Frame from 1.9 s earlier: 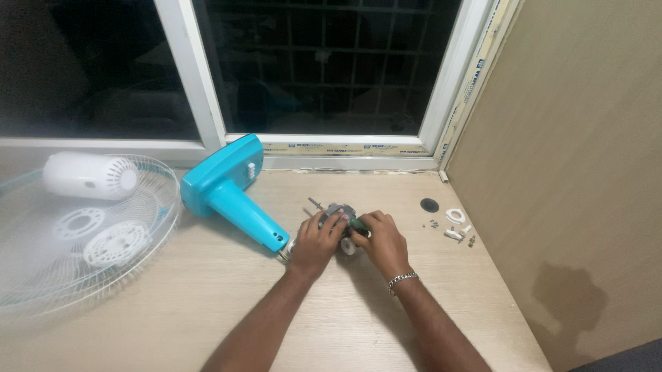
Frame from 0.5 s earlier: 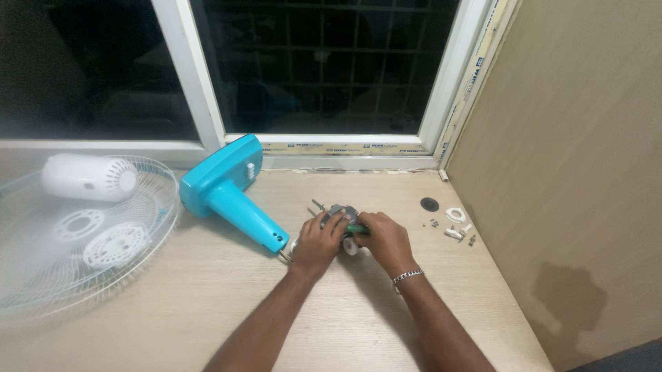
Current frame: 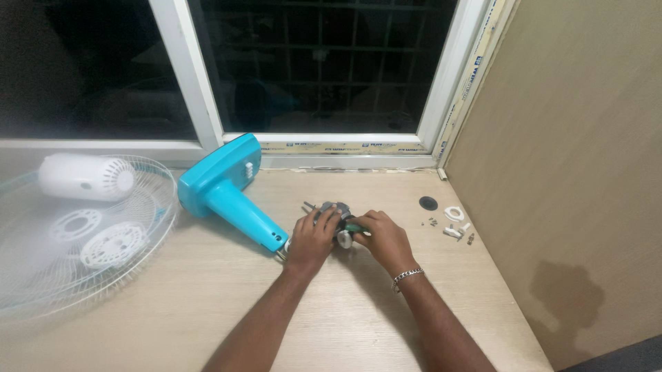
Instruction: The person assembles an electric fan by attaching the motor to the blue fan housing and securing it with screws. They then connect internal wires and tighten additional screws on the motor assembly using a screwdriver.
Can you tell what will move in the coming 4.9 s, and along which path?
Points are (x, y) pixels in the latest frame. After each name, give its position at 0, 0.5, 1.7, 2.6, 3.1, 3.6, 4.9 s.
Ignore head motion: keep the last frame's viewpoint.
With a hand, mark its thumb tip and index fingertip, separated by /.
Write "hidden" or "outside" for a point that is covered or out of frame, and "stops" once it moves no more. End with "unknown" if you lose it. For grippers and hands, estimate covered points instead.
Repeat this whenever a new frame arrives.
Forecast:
grey metal fan motor: (334, 220) (336, 221) (337, 223) (333, 221) (345, 236) (346, 225) (339, 223)
green-handled screwdriver: (354, 227) (367, 219) (434, 214) (377, 217) (366, 225) (371, 225) (351, 237)
left hand: (331, 240)/(337, 211) (326, 239)/(338, 211) (328, 241)/(339, 212) (338, 241)/(328, 206) (340, 263)/(350, 230) (338, 247)/(343, 218) (333, 243)/(325, 211)
right hand: (352, 236)/(351, 223) (363, 225)/(361, 214) (432, 219)/(436, 216) (365, 219)/(363, 213) (354, 228)/(350, 218) (353, 227)/(354, 220) (352, 237)/(345, 237)

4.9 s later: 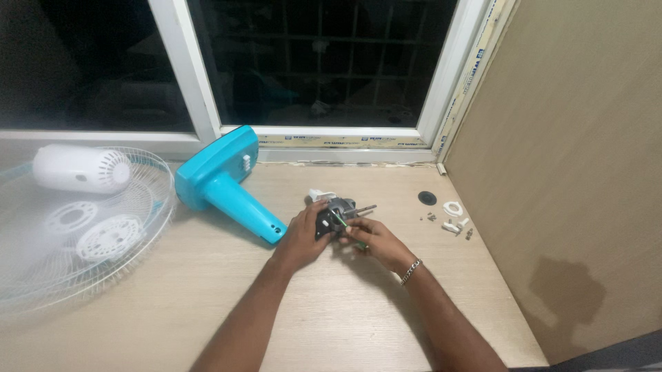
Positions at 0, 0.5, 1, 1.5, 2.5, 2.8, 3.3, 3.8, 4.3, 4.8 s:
right hand: (351, 230)/(344, 230) (358, 225)/(345, 238) (354, 225)/(341, 239) (353, 225)/(343, 238) (347, 229)/(347, 225) (345, 226)/(350, 218) (351, 223)/(358, 215) (349, 223)/(351, 221) stops

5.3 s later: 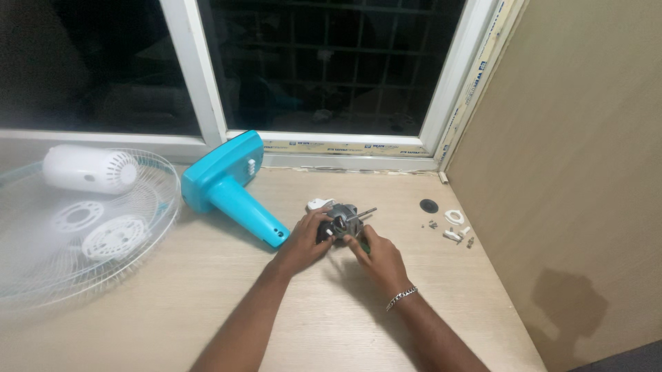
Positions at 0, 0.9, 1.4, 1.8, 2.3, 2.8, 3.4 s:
right hand: (348, 239)/(358, 244) (354, 241)/(357, 236) (354, 239)/(356, 229) (347, 241)/(352, 231) (355, 238)/(358, 234) (352, 238)/(362, 244) (353, 239)/(358, 236)

